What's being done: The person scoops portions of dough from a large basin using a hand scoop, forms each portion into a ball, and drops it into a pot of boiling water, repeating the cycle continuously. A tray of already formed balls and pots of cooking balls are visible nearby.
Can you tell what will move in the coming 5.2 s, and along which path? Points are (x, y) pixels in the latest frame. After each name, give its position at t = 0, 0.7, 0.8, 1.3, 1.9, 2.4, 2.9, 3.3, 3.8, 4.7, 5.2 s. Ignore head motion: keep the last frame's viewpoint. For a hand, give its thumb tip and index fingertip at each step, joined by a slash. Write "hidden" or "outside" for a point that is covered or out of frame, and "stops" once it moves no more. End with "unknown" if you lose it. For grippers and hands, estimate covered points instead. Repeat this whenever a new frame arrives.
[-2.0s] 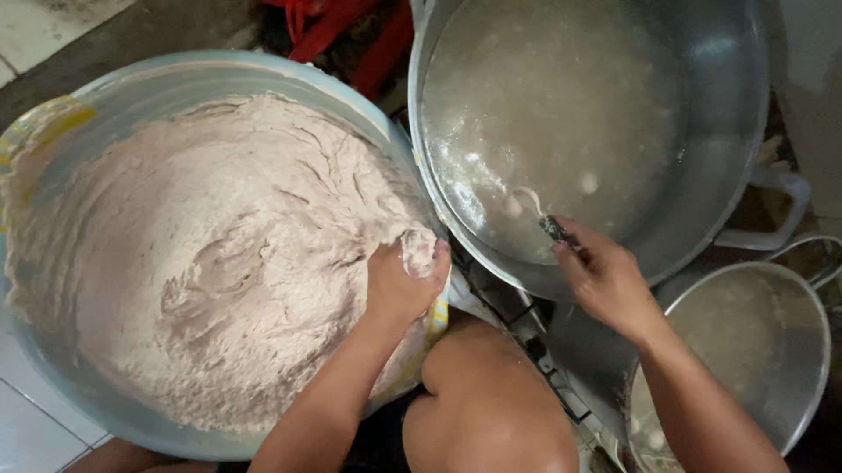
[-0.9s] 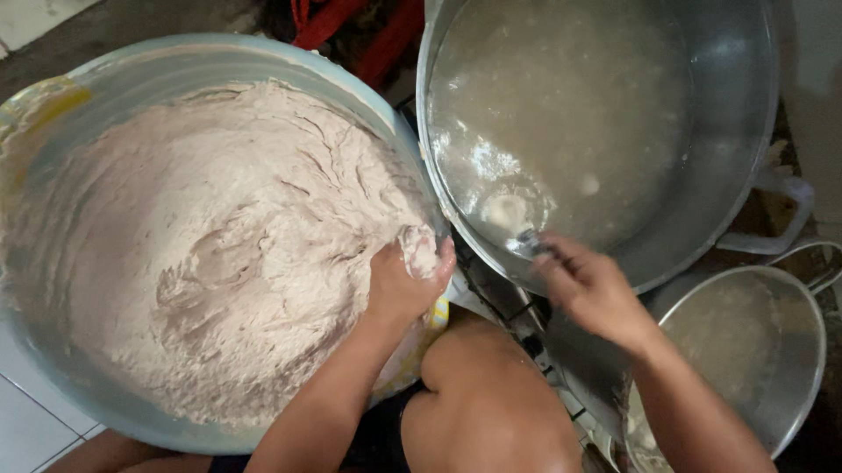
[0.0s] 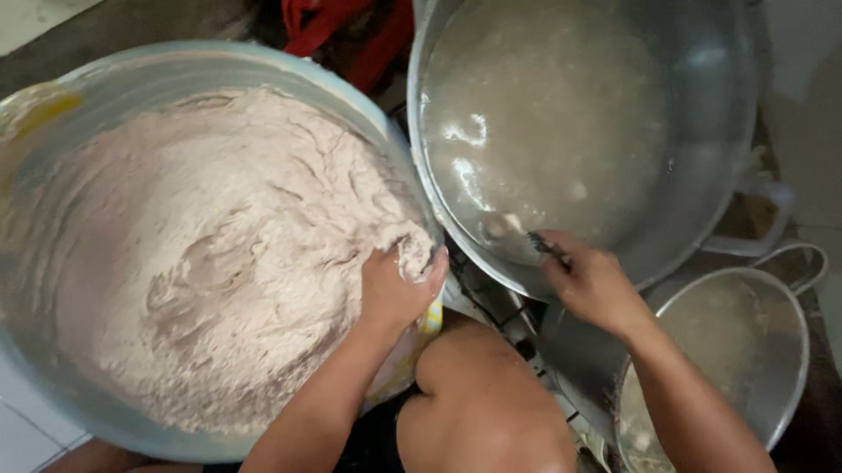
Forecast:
small white scoop with black handle: (537, 242) (468, 246) (491, 209) (519, 134) (461, 249) (487, 213) (462, 244) (473, 222) (481, 230) (511, 157) (441, 249)
left hand: (445, 251)/(432, 246) (428, 267)/(401, 277) (422, 296)/(375, 311) (420, 226)/(375, 217) (438, 246)/(423, 234) (433, 237)/(414, 232) (438, 241)/(421, 234) (431, 229)/(418, 230) (431, 233)/(417, 237) (427, 228)/(418, 228) (433, 232)/(422, 224)
right hand: (546, 262)/(543, 233) (494, 264)/(473, 255) (501, 224)/(487, 228) (517, 155)/(532, 129) (487, 275)/(477, 244) (505, 237)/(497, 211) (489, 273)/(477, 241) (495, 247)/(480, 217) (502, 258)/(493, 226) (522, 188)/(517, 157) (463, 275)/(442, 244)

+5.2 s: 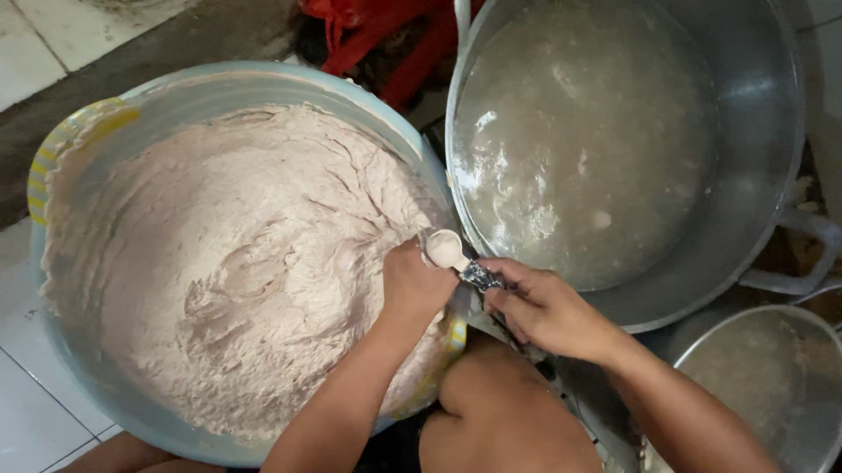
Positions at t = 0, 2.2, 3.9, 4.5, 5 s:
small white scoop with black handle: (468, 268) hidden outside hidden hidden
left hand: (459, 250)/(449, 241) (431, 223)/(353, 207) unknown
right hand: (489, 296)/(469, 263) outside outside outside unknown

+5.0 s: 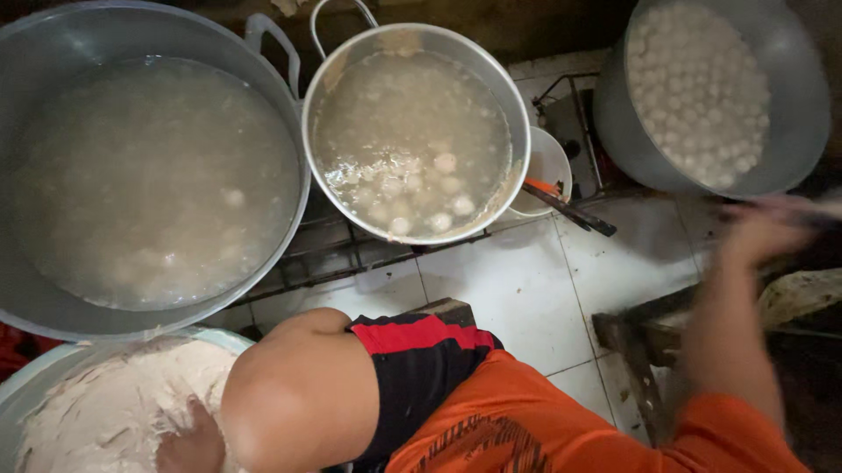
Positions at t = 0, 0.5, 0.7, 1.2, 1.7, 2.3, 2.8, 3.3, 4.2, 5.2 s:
small white scoop with black handle: hidden (572, 205) (568, 211) (570, 203) (762, 44) (513, 145) (497, 164) (489, 108) (507, 131) hidden
long dark stirring spoon: (555, 204) (555, 204) (562, 219) (565, 205) (660, 92) (550, 127) (492, 195) (452, 142) (520, 148) hidden
left hand: (188, 367)/(168, 426) (197, 379)/(172, 426) (196, 378)/(179, 426) (201, 382)/(191, 427) (205, 382)/(190, 421) (209, 382)/(191, 423) (210, 383)/(197, 427) (211, 383)/(194, 426) (217, 387)/(203, 426) (208, 382)/(205, 424)

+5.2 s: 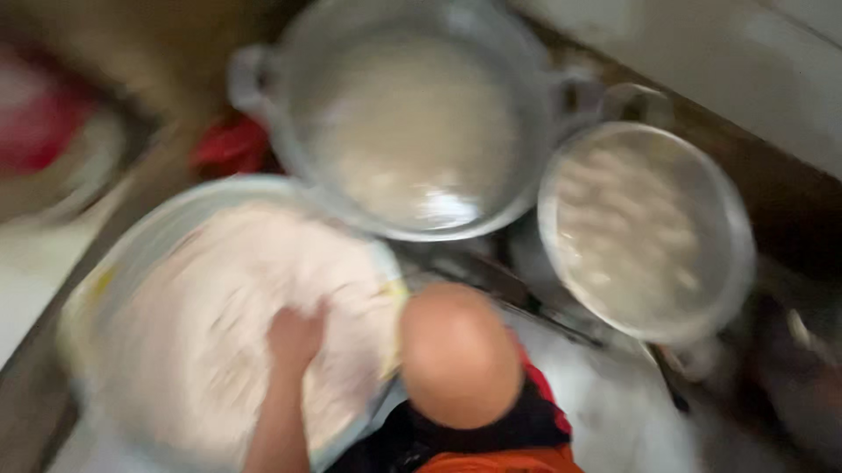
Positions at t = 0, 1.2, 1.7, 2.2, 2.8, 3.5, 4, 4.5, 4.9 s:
small white scoop with black handle: hidden hidden hidden (395, 320) (469, 164) (406, 246) (417, 221) (402, 251) (429, 213)
left hand: (336, 280)/(301, 309) (287, 267)/(264, 292) (268, 301)/(249, 308) (185, 313)/(138, 333) (237, 197)/(197, 214) (379, 254)/(361, 261) (373, 259)/(357, 266) (388, 256)/(376, 263) (382, 256)/(362, 262)

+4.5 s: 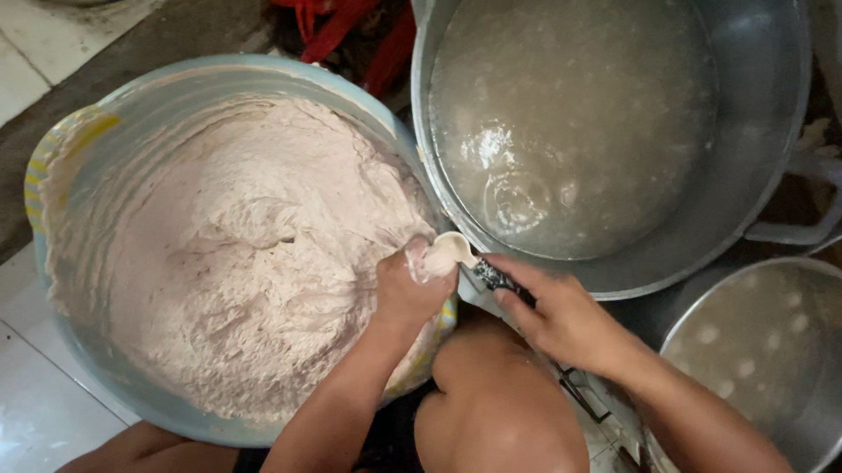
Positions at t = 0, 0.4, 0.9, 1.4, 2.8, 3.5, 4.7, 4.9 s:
small white scoop with black handle: (478, 265) (529, 233) (481, 270) (518, 204) (539, 204) (516, 192) (489, 201) (572, 172)
left hand: (455, 254)/(437, 253) (446, 247)/(419, 240) (458, 257)/(441, 250) (396, 239)/(338, 235) (449, 239)/(428, 236) (416, 231)/(402, 255) (407, 330)/(379, 284) (420, 251)/(378, 236)
right hand: (503, 298)/(492, 262) (543, 267)/(537, 222) (502, 302)/(491, 266) (533, 232)/(524, 207) (546, 235)/(543, 196) (528, 229)/(522, 190) (581, 273)/(570, 229) (602, 205)/(595, 182)

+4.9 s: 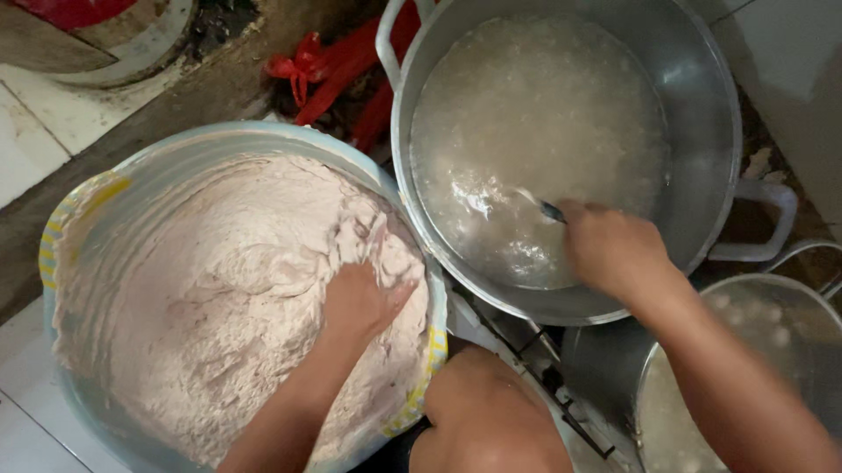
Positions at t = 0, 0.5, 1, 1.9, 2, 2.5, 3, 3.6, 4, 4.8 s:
small white scoop with black handle: (545, 208) (465, 288) (489, 262) (454, 287) (469, 257) (496, 205) (456, 293) (518, 273) (459, 297) (545, 184)
left hand: (411, 289)/(371, 277) (429, 282)/(416, 273) (427, 278)/(400, 270) (428, 282)/(411, 272) (423, 282)/(405, 270) (429, 278)/(416, 272) (441, 277)/(429, 273) (442, 279)/(426, 274) (436, 279)/(427, 277) (414, 235)/(401, 241)
right hand: (575, 236)/(566, 215) (498, 306)/(489, 282) (511, 289)/(503, 255) (483, 310)/(467, 282) (492, 282)/(478, 252) (512, 234)/(511, 203) (484, 318)/(473, 294) (532, 298)/(532, 270) (481, 322)/(466, 297) (551, 220)/(550, 197)

